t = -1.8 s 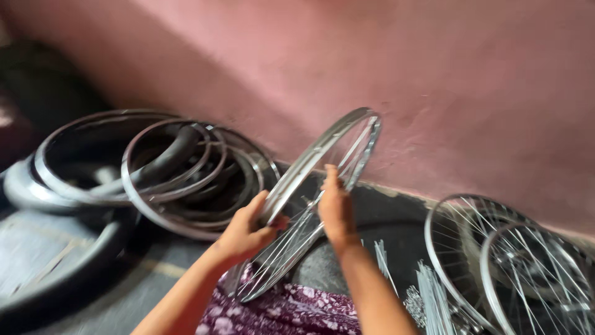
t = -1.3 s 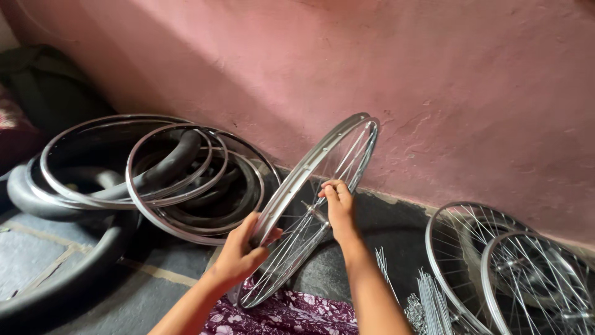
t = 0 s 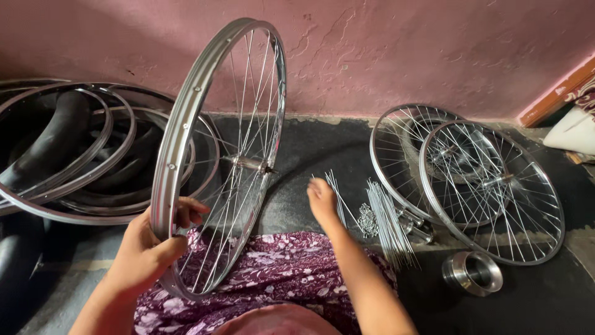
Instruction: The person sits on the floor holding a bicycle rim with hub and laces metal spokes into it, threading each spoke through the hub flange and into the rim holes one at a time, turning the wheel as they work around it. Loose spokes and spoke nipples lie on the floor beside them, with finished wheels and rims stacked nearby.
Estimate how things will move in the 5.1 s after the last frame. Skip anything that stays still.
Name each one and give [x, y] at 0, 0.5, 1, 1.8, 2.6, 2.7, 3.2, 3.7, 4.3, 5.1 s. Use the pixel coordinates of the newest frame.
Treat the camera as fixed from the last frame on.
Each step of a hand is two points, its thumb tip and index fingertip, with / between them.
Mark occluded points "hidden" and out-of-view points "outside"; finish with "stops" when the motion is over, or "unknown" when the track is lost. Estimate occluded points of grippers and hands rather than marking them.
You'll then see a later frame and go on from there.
partly laced silver bicycle wheel: [223, 160] [221, 159] [214, 157] [234, 160] [267, 152] [272, 152] [275, 161] [278, 167] stops
small metal spoke nipple: hidden hidden hidden hidden hidden hidden hidden hidden [330, 228] [315, 214]
left hand: [182, 245]/[185, 223] [177, 250]/[187, 219] [174, 247]/[180, 216] [192, 239]/[205, 208] [292, 206]/[291, 189] [310, 211]/[304, 195] [300, 212]/[308, 213] [303, 225]/[309, 227] [306, 211]/[311, 211] [307, 211]/[313, 208]
right hand: [308, 186]/[310, 177] [348, 218]/[349, 214] [364, 221]/[362, 226] [368, 219]/[369, 222] [286, 268]/[287, 263] [281, 271]/[280, 263] [285, 279]/[285, 274] [281, 291]/[281, 284] [334, 234]/[338, 225] [315, 220]/[318, 214]

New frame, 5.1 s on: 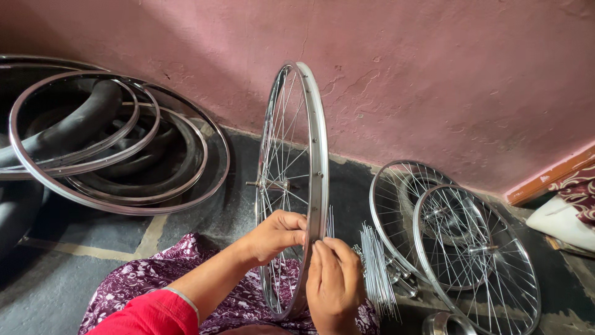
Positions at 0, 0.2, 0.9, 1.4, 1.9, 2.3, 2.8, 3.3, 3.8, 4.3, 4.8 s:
partly laced silver bicycle wheel: [292, 189] [291, 189] [289, 189] [289, 189] [289, 189] [290, 190] [290, 189] [289, 188] [288, 189] [279, 184] [234, 152]
left hand: [307, 237]/[313, 236] [307, 237]/[315, 236] [304, 238]/[312, 238] [306, 236]/[318, 238] [307, 236]/[318, 243] [305, 240]/[314, 246] [305, 242]/[310, 247] [302, 242]/[309, 245] [301, 245]/[309, 247] [257, 197]/[269, 197] [200, 114]/[203, 84]
right hand: [317, 246]/[322, 241] [316, 246]/[320, 242] [307, 250]/[310, 244] [307, 264]/[311, 247] [307, 266]/[310, 246] [292, 293]/[322, 273] [281, 296]/[317, 274] [278, 297]/[314, 275] [277, 298]/[313, 277] [248, 305]/[282, 265] [242, 321]/[238, 302]

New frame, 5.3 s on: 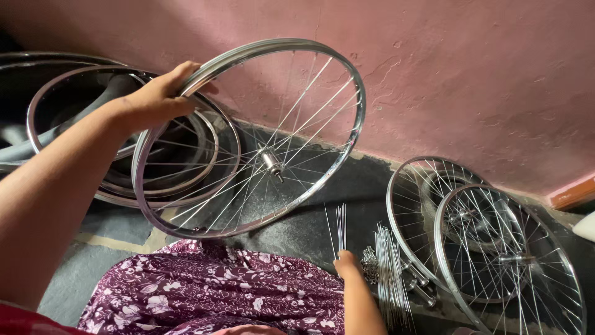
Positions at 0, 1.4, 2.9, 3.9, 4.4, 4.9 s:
partly laced silver bicycle wheel: [253, 144] [303, 162] [267, 148] stops
thin metal spoke: [330, 233] [336, 231] [320, 228] [291, 221] [287, 199] [287, 198]
left hand: [190, 109]/[208, 77] [338, 129]/[329, 104] [290, 89]/[279, 60] [291, 93]/[280, 64] stops
right hand: [334, 259]/[338, 253] [337, 264]/[341, 263] [295, 316]/[305, 299] [300, 274]/[301, 267] [295, 247]/[294, 240] [295, 247]/[294, 239]

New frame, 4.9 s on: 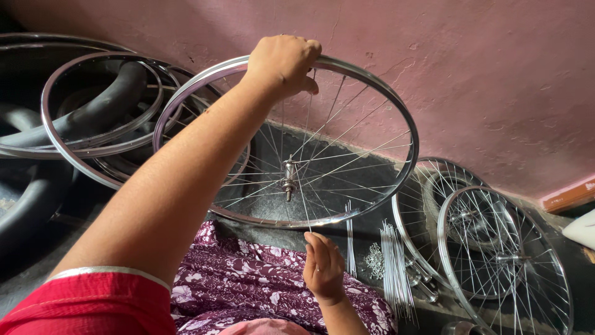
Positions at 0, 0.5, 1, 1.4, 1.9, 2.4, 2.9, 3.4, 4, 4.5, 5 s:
partly laced silver bicycle wheel: [286, 147] [287, 148] [282, 136] [282, 134] [281, 139] [284, 147] [287, 151] [288, 152] [283, 139] [283, 137] [284, 148]
thin metal spoke: hidden hidden hidden [349, 237] [364, 218] [289, 248] [290, 225] hidden hidden hidden hidden
left hand: [315, 92]/[306, 61] [318, 94]/[310, 63] [312, 87]/[304, 57] [310, 83]/[301, 54] [310, 84]/[301, 55] [318, 90]/[310, 62] [322, 98]/[314, 69] [323, 98]/[316, 70] [319, 86]/[312, 57] [317, 84]/[308, 52] [315, 89]/[307, 60]
right hand: [310, 242]/[309, 234] [300, 209]/[316, 186] [361, 259]/[365, 256] [345, 270]/[351, 266] [350, 243]/[352, 247] [287, 300]/[288, 293] [289, 265]/[288, 262] [305, 224]/[310, 211] [350, 268]/[356, 265] [342, 267]/[348, 267] [344, 244]/[343, 246]

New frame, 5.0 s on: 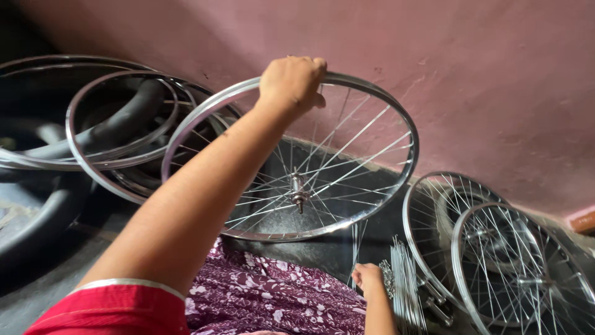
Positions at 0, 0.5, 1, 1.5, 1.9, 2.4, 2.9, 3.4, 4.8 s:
partly laced silver bicycle wheel: [291, 162] [295, 163] [295, 164] [296, 165] [296, 164] [295, 164] [295, 163] [296, 162] [307, 161]
thin metal spoke: [358, 248] [316, 265] [303, 250] [306, 235] [305, 236] [305, 237] [305, 232] hidden hidden
left hand: [322, 104]/[314, 77] [333, 110]/[325, 84] [329, 111]/[321, 84] [330, 112]/[322, 84] [330, 112]/[321, 84] [329, 113]/[320, 85] [328, 112]/[319, 85] [331, 108]/[322, 81] [245, 129]/[237, 114]
right hand: [353, 259]/[352, 262] [323, 334]/[322, 330] [304, 307]/[304, 299] [313, 272]/[309, 265] [313, 273]/[308, 266] [312, 273]/[307, 266] [316, 266]/[309, 260] [360, 240]/[362, 231] [339, 281]/[339, 283]

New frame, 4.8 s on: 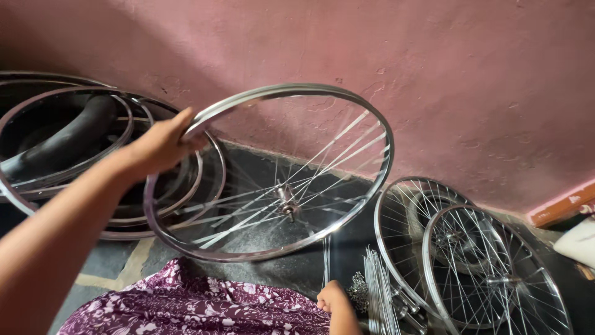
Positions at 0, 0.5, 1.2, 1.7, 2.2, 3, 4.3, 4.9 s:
partly laced silver bicycle wheel: [271, 175] [248, 175] [262, 182] [261, 180] [265, 182] [264, 175] [273, 182] [272, 182]
thin metal spoke: [327, 261] [353, 251] [273, 259] [277, 252] hidden hidden hidden hidden
thin metal spoke: hidden hidden hidden hidden hidden [330, 262] [276, 279] [279, 262]
left hand: [203, 145]/[194, 129] [243, 123]/[262, 82] [266, 104]/[295, 91] [269, 100]/[292, 90] [284, 101]/[302, 95] [284, 88]/[302, 82] [309, 101]/[319, 100] [309, 102]/[321, 99]
right hand: [318, 296]/[318, 298] [327, 298]/[326, 292] [274, 321]/[272, 312] [283, 300]/[278, 290] [298, 224]/[304, 212] [332, 294]/[334, 293] outside [283, 315]/[280, 303]

